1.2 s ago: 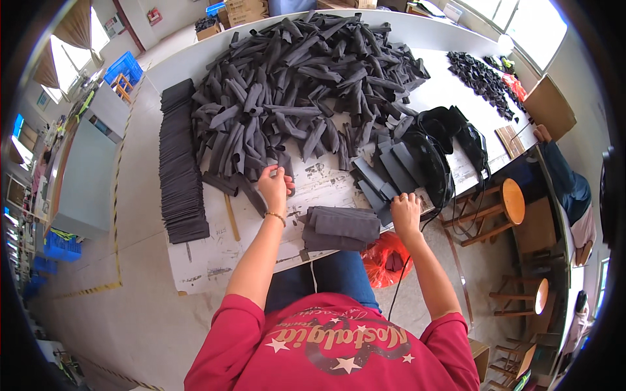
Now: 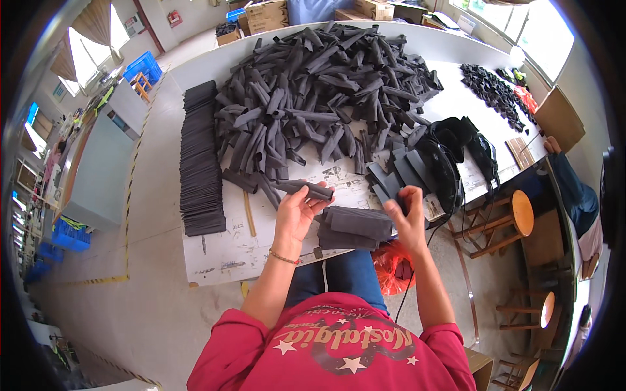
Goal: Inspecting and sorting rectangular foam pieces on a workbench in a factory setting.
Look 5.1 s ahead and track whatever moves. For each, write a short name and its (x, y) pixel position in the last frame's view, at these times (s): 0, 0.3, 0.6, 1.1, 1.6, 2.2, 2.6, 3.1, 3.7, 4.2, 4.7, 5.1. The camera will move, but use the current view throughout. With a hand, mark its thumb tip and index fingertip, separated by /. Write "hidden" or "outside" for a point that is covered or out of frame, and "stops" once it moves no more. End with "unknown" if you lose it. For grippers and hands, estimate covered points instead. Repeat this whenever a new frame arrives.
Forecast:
gray fabric sleeve: (303, 190) (306, 190) (306, 190) (296, 190) (309, 197) (308, 194) (309, 194) (290, 195) (289, 197) (288, 199) stops
flat black insert strip: (400, 204) (365, 207) (363, 216) (361, 207) (367, 210) (366, 214) (368, 210) hidden hidden hidden hidden hidden
left hand: (307, 187)/(310, 181) (309, 186)/(310, 181) (312, 186)/(310, 183) (302, 185)/(308, 181) (315, 195)/(321, 191) (306, 187)/(314, 185) (313, 189)/(318, 183) (319, 190)/(328, 185) (320, 193)/(327, 190) (303, 185)/(311, 188) (309, 189)/(319, 191) (306, 190)/(320, 191)
right hand: (390, 201)/(401, 194) (359, 216)/(369, 213) (341, 219)/(346, 204) (347, 209)/(354, 196) (354, 216)/(359, 190) (350, 219)/(345, 204) (349, 216)/(348, 196) (327, 221)/(336, 203) (328, 225)/(332, 215) (340, 226)/(344, 220) (332, 221)/(334, 217) (329, 222)/(331, 217)

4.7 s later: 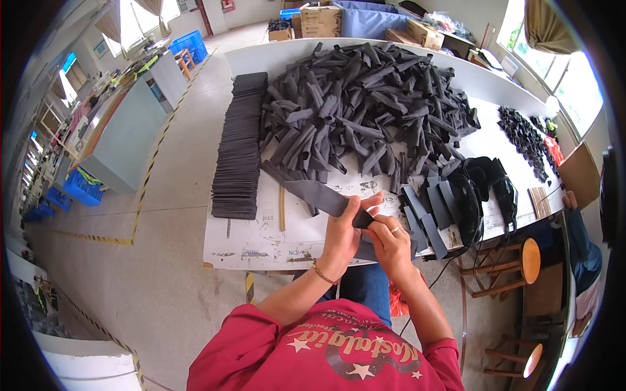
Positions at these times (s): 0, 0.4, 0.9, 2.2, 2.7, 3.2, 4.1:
left hand: (354, 196)/(362, 200) (352, 196)/(363, 200) (327, 174)/(338, 179) (349, 190)/(362, 190) (350, 190)/(362, 190) (334, 189)/(356, 185) (333, 193)/(350, 188)
right hand: (368, 231)/(372, 226) (365, 231)/(369, 226) (370, 238)/(376, 234) (368, 227)/(371, 224) (367, 226)/(371, 223) (362, 228)/(367, 219) (368, 211)/(367, 216)

